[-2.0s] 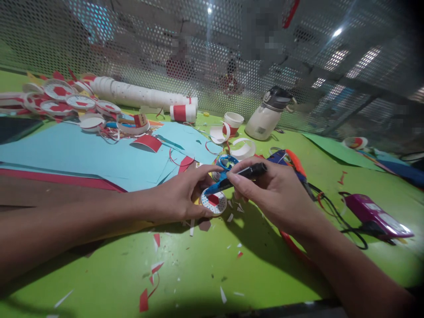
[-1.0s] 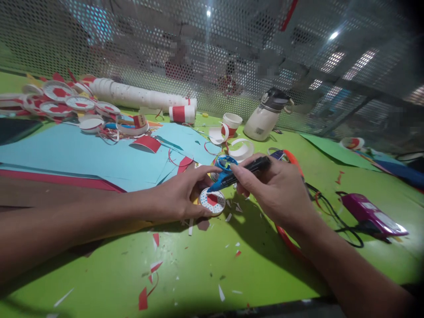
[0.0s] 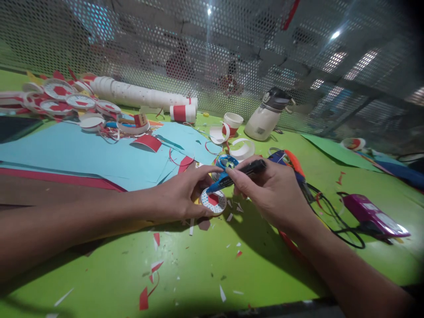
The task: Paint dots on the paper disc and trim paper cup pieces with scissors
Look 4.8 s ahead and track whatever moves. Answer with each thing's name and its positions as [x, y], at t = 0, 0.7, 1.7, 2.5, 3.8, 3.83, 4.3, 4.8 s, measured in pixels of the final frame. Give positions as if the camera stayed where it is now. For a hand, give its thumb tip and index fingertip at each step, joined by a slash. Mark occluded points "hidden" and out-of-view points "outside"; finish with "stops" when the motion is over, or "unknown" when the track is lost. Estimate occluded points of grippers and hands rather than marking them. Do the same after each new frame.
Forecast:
black and blue marker pen: [236, 177] [246, 172] [237, 176] stops
right hand: [228, 172]/[235, 182] [237, 165]/[245, 180] [229, 172]/[237, 185] [225, 173]/[241, 189] [228, 171]/[241, 186] [228, 171]/[241, 186] [227, 171]/[242, 187] [226, 174]/[242, 187]

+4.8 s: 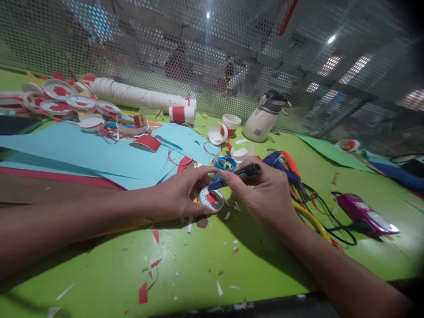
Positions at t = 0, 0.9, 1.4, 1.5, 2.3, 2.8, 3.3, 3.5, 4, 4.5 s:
right hand: [223, 173]/[238, 186] [229, 172]/[234, 174] [229, 169]/[231, 178] [230, 169]/[231, 176] [225, 173]/[228, 184] [222, 176]/[227, 185] [216, 179]/[224, 187] [218, 177]/[228, 187] [226, 167]/[237, 186] [223, 171]/[235, 189]

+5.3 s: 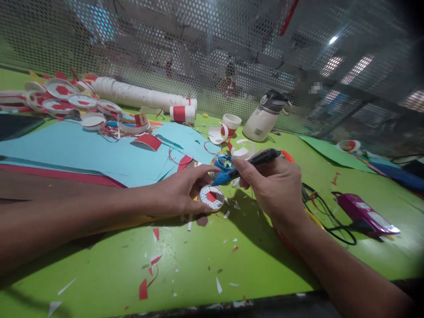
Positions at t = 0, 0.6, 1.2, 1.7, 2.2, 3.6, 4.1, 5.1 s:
black and blue marker pen: [244, 168] [236, 173] [233, 172] [233, 173] [236, 173] [226, 178] [227, 175] [239, 169]
left hand: [221, 209]/[227, 180] [222, 209]/[225, 187] [222, 209]/[225, 186] [222, 208]/[225, 183] [220, 209]/[225, 183] [213, 219]/[223, 179] [216, 224]/[230, 178] [206, 213]/[217, 174]
right hand: [230, 159]/[240, 178] [223, 167]/[237, 184] [221, 164]/[236, 181] [222, 164]/[234, 178] [222, 165]/[236, 180] [220, 166]/[225, 177] [222, 163]/[226, 175] [235, 152]/[234, 170]

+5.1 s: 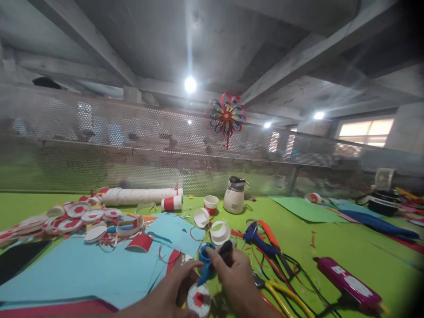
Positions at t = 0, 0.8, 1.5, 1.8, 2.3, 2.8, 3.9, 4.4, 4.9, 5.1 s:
black and blue marker pen: [215, 262] [214, 252] [217, 260] [215, 265] [213, 266] [211, 269] [213, 266] [211, 268] [210, 277] [210, 276]
left hand: outside/[203, 267] outside/[207, 274] [204, 316]/[208, 271] [206, 313]/[209, 269] [205, 316]/[207, 267] [204, 317]/[207, 269] stops
right hand: [209, 248]/[213, 263] [216, 244]/[215, 247] [210, 256]/[214, 265] [208, 262]/[215, 276] [206, 264]/[214, 279] [204, 268]/[212, 281] [205, 266]/[211, 276] [203, 270]/[212, 285] [203, 282]/[203, 284] [203, 281]/[202, 284]

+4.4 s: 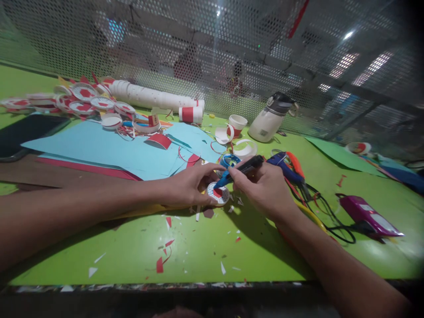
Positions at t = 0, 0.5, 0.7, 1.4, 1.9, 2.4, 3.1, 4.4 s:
black and blue marker pen: [238, 172] [236, 178] [236, 178] [241, 172] [237, 173] [236, 174] [250, 168] [277, 141]
right hand: [229, 171]/[236, 185] [228, 180]/[227, 182] [228, 179]/[226, 182] [233, 170]/[238, 181] [226, 171]/[235, 182] [222, 174]/[231, 181] [239, 166]/[240, 170] [275, 139]/[269, 140]

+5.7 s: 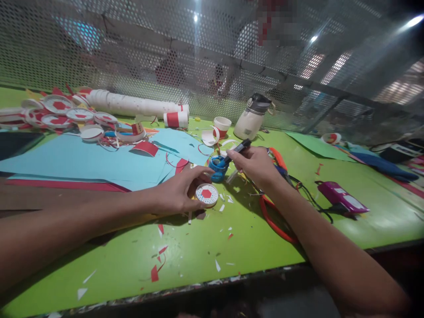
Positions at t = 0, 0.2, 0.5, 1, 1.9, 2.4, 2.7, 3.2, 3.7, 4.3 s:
black and blue marker pen: [234, 153] [245, 145] [246, 158] [226, 169] [223, 172] [222, 172] [227, 170] [224, 171] [222, 172] [221, 180]
right hand: [226, 151]/[235, 164] [240, 140]/[248, 158] [238, 150]/[243, 168] [218, 170]/[221, 176] [213, 172]/[216, 179] [213, 174]/[218, 186] [217, 169]/[222, 182] [214, 172]/[220, 183] [212, 176]/[215, 181] [209, 182]/[220, 189]

